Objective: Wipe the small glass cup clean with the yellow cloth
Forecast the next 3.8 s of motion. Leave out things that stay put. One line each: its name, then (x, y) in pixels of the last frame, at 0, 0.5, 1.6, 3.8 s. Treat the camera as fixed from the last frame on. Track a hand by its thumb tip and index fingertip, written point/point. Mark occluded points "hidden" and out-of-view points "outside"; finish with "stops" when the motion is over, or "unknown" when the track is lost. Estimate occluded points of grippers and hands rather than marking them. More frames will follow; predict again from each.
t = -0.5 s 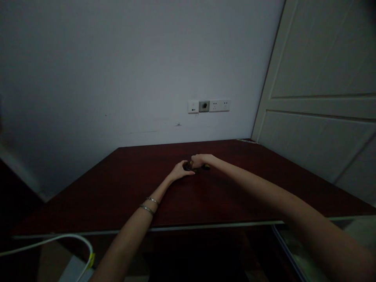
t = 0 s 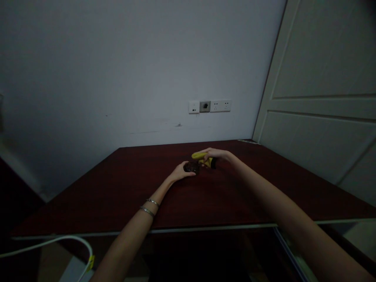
yellow cloth: (203, 158) (199, 150) (194, 163) (201, 147)
left hand: (195, 175)/(191, 162) (184, 153)/(183, 150) (191, 163)/(198, 161) unknown
right hand: (204, 161)/(194, 156) (197, 149)/(195, 151) (193, 177)/(196, 158) (201, 147)/(201, 144)

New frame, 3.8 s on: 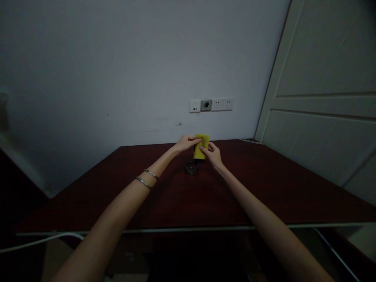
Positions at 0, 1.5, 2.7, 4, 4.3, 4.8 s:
yellow cloth: (201, 146) (190, 162) (199, 165) (209, 161) (201, 155) (192, 162)
right hand: (201, 147)/(202, 143) (197, 164)/(192, 167) (196, 169)/(198, 170) (208, 161)/(206, 154) (207, 160)/(198, 152) (197, 165)/(193, 166)

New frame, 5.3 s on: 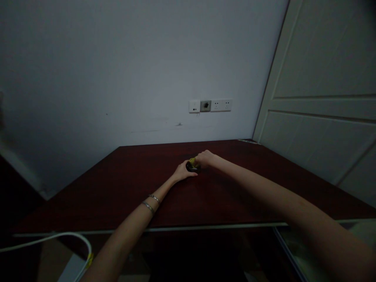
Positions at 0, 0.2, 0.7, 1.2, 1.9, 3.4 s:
yellow cloth: (193, 162) (193, 162) (197, 163) (207, 154) (195, 162) (203, 155)
right hand: (200, 167)/(196, 165) (197, 168)/(196, 164) (202, 166)/(197, 168) (204, 153)/(202, 145) (198, 160)/(191, 160) (205, 155)/(198, 152)

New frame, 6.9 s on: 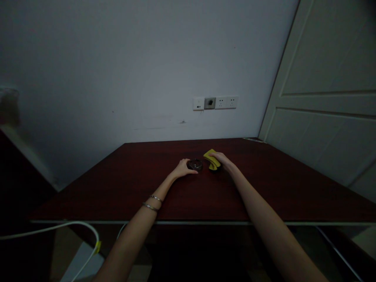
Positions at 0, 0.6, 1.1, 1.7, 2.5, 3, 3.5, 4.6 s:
yellow cloth: (212, 159) (212, 158) (201, 158) (194, 161) (205, 156) (197, 160) (198, 162) (194, 159)
left hand: (198, 173)/(193, 163) (198, 173)/(189, 153) unknown
right hand: (209, 155)/(208, 156) (208, 152)/(207, 155) (197, 158)/(196, 154) (194, 161)/(193, 155) (200, 158)/(202, 157) (200, 160)/(196, 159) (204, 161)/(197, 159) (197, 160)/(193, 161)

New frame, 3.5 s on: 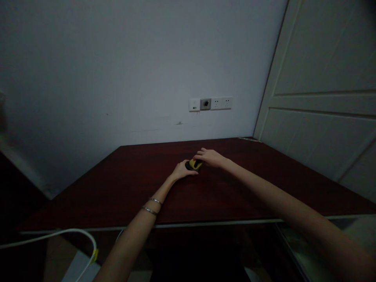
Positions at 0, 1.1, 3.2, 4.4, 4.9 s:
yellow cloth: (196, 163) (192, 160) (202, 148) (186, 149) (192, 163)
left hand: (197, 174)/(192, 162) (197, 174)/(192, 164) (196, 174)/(190, 159) (185, 145)/(186, 146) (194, 162)/(196, 159)
right hand: (202, 162)/(194, 160) (195, 161)/(191, 162) (204, 151)/(201, 150) (196, 163)/(202, 144) (193, 174)/(198, 152)

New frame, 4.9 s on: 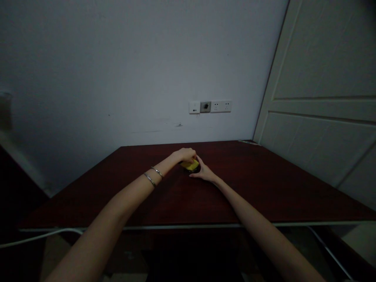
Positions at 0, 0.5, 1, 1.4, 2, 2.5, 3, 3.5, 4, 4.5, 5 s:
yellow cloth: (190, 164) (190, 164) (189, 166) (190, 166) (189, 165) (193, 151) (203, 149) (205, 154) (189, 165) stops
left hand: (193, 164)/(194, 161) (192, 168)/(192, 162) (192, 168)/(189, 159) (191, 168)/(189, 163) (190, 167)/(188, 159) (196, 150)/(191, 148) (203, 146)/(200, 147) (194, 171)/(189, 157) (194, 177)/(190, 159) (193, 177)/(190, 162) (193, 177)/(188, 161)
right hand: (191, 176)/(196, 154) (191, 177)/(195, 156) (190, 177)/(194, 162) (191, 177)/(195, 164) (190, 177)/(195, 164) (190, 177)/(194, 159) (202, 153)/(203, 149) (206, 157)/(205, 148) (198, 168)/(187, 162) (202, 169)/(189, 167) (199, 170)/(189, 170)

